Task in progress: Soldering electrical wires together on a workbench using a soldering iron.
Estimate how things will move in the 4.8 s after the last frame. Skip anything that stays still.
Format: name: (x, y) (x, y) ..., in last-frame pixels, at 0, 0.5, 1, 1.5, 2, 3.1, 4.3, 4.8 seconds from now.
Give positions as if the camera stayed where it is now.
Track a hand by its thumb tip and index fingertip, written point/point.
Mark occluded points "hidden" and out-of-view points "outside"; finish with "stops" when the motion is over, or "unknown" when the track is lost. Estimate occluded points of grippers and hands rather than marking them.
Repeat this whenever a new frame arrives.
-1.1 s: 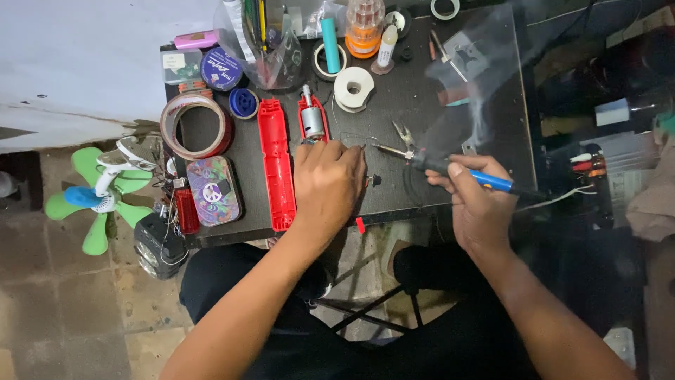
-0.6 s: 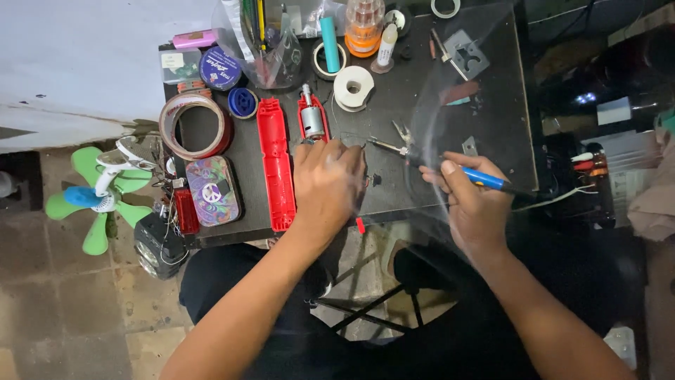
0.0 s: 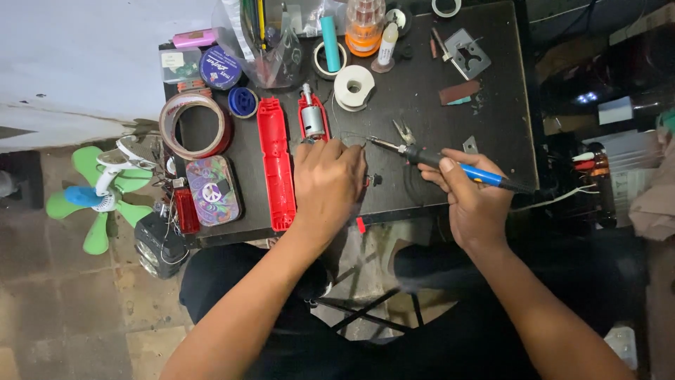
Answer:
blue and black soldering iron: (448, 166) (448, 163) (449, 162) (449, 163) (448, 161) (450, 159) (463, 160) (463, 162)
right hand: (445, 162)/(444, 153) (446, 157)/(444, 150) (449, 156)/(445, 149) (447, 157)/(444, 149) (448, 156)/(443, 149) (447, 156)/(444, 145) (461, 155)/(457, 150) (463, 156)/(460, 152)

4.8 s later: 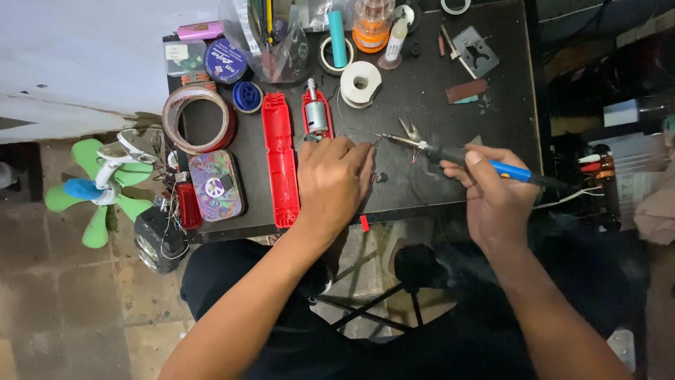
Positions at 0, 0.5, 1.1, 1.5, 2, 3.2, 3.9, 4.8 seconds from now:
right hand: (471, 155)/(467, 152) (472, 155)/(469, 150) (470, 158)/(469, 149) (460, 161)/(462, 154) (456, 158)/(457, 153) (461, 158)/(461, 151) (464, 157)/(462, 148) (467, 157)/(463, 148)

